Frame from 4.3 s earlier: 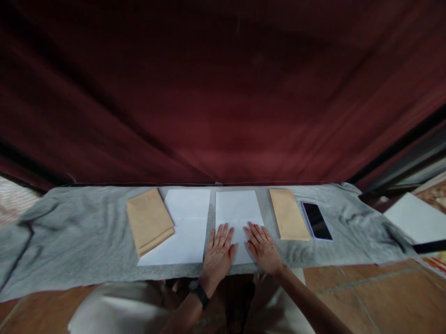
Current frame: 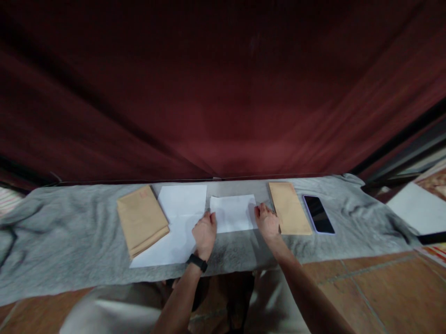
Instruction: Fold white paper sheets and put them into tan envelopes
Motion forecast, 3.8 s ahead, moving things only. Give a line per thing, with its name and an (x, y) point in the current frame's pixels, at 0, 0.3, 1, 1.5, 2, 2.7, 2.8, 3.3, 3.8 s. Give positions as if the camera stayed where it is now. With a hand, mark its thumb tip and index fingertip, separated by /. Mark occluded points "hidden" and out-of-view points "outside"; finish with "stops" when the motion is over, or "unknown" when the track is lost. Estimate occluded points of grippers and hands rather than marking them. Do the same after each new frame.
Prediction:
left hand: (213, 215)/(209, 218) (212, 215)/(209, 217) (232, 217)/(231, 205) (230, 218)/(231, 204) (229, 211)/(222, 201) (229, 211)/(223, 200) (231, 211)/(223, 200) (230, 211)/(224, 200) (225, 212)/(219, 201)
right hand: (257, 209)/(259, 209) (242, 217)/(241, 205) (240, 221)/(239, 208) (231, 210)/(229, 201) (242, 209)/(246, 198) (242, 210)/(246, 198) (245, 211)/(249, 199) (241, 218)/(240, 206) (247, 225)/(252, 211)

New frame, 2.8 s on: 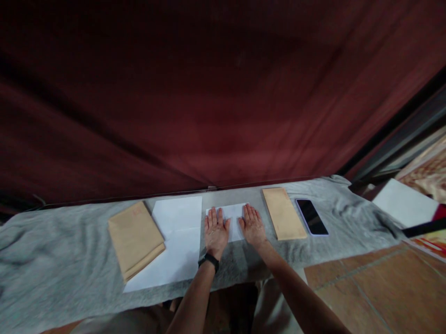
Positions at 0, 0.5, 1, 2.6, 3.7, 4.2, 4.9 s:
white paper sheet: (231, 224) (231, 222) (233, 222) (232, 222) (237, 235) stops
left hand: (227, 221)/(219, 210) (227, 221)/(221, 210) (222, 222)/(215, 212) (218, 236)/(214, 226) (215, 240)/(213, 223) (216, 239)/(211, 222) (246, 237)/(243, 223)
right hand: (241, 219)/(245, 207) (238, 228)/(236, 215) (245, 234)/(248, 220) (238, 246)/(237, 230) (251, 251)/(241, 254) (237, 244)/(235, 229) (243, 245)/(240, 229)

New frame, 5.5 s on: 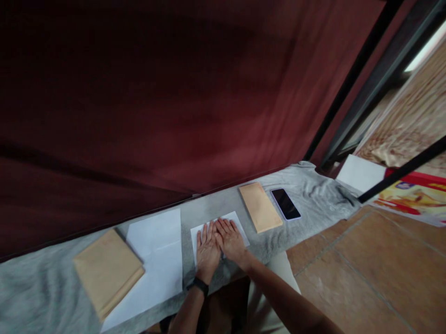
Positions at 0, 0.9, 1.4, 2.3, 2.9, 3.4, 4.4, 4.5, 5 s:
left hand: (215, 240)/(217, 225) (213, 237)/(205, 225) (212, 237)/(206, 225) (211, 241)/(205, 228) (216, 237)/(214, 224) (212, 239)/(205, 227) (227, 267)/(225, 248) (225, 270)/(221, 250) (228, 272)/(225, 254)
right hand: (216, 235)/(215, 223) (230, 235)/(233, 220) (235, 243)/(240, 226) (229, 241)/(228, 226) (227, 235)/(225, 224) (228, 229)/(230, 216) (235, 260)/(230, 245) (238, 261)/(234, 244) (226, 253)/(220, 242)

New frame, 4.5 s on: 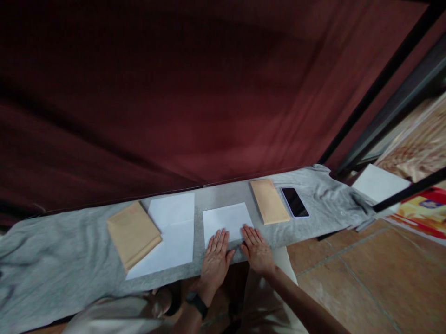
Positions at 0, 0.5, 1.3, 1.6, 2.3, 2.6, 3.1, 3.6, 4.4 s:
white paper sheet: (229, 225) (228, 225) (228, 224) (228, 225) (228, 223) (227, 223) (228, 223) (227, 224) (224, 214)
left hand: (231, 251)/(229, 234) (233, 254)/(232, 237) (236, 256)/(235, 240) (232, 251)/(234, 236) (229, 221)/(228, 208) (229, 226)/(229, 213) (220, 223)/(215, 211) (217, 234)/(209, 222) (202, 219)/(209, 219)
right hand: (243, 246)/(241, 230) (233, 237)/(228, 227) (228, 228)/(224, 217) (237, 244)/(230, 233) (239, 248)/(231, 239) (238, 238)/(232, 230) (236, 223)/(239, 210) (247, 218)/(248, 211) (244, 220)/(235, 219)

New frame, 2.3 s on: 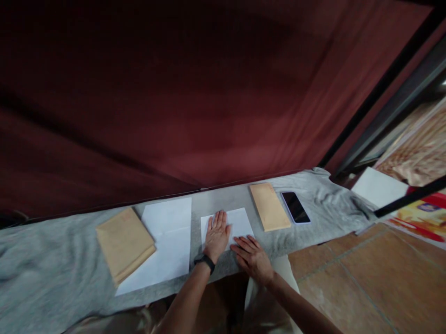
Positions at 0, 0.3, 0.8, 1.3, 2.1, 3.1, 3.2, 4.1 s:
white paper sheet: (226, 230) (226, 230) (226, 230) (226, 231) (223, 221) (223, 236) stops
left hand: (228, 227)/(227, 214) (228, 233)/(227, 219) (219, 230)/(213, 217) (215, 242)/(207, 229) (199, 227)/(207, 226) (216, 230)/(213, 221) unknown
right hand: (238, 258)/(230, 248) (238, 247)/(231, 238) (236, 229)/(238, 216) (247, 224)/(247, 216) (244, 228)/(234, 227) (243, 258)/(229, 246) (242, 258)/(228, 250) (244, 252)/(238, 249)

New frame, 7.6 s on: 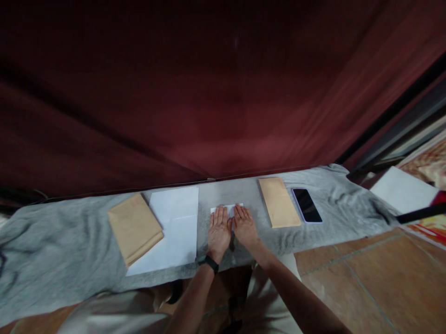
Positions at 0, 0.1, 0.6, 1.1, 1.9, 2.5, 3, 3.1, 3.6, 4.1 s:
white paper sheet: (228, 217) (228, 217) (229, 218) (229, 218) (228, 217) (237, 223) (236, 230) stops
left hand: (228, 222)/(227, 209) (227, 223)/(227, 209) (225, 222)/(219, 209) (222, 224)/(214, 212) unknown
right hand: (234, 218)/(233, 208) (229, 215)/(227, 207) (233, 220)/(235, 207) (242, 221)/(244, 208) (232, 232)/(234, 216) (244, 230)/(243, 225) (247, 233)/(242, 220) (240, 234)/(236, 220) (238, 236)/(235, 221) (243, 233)/(245, 218)

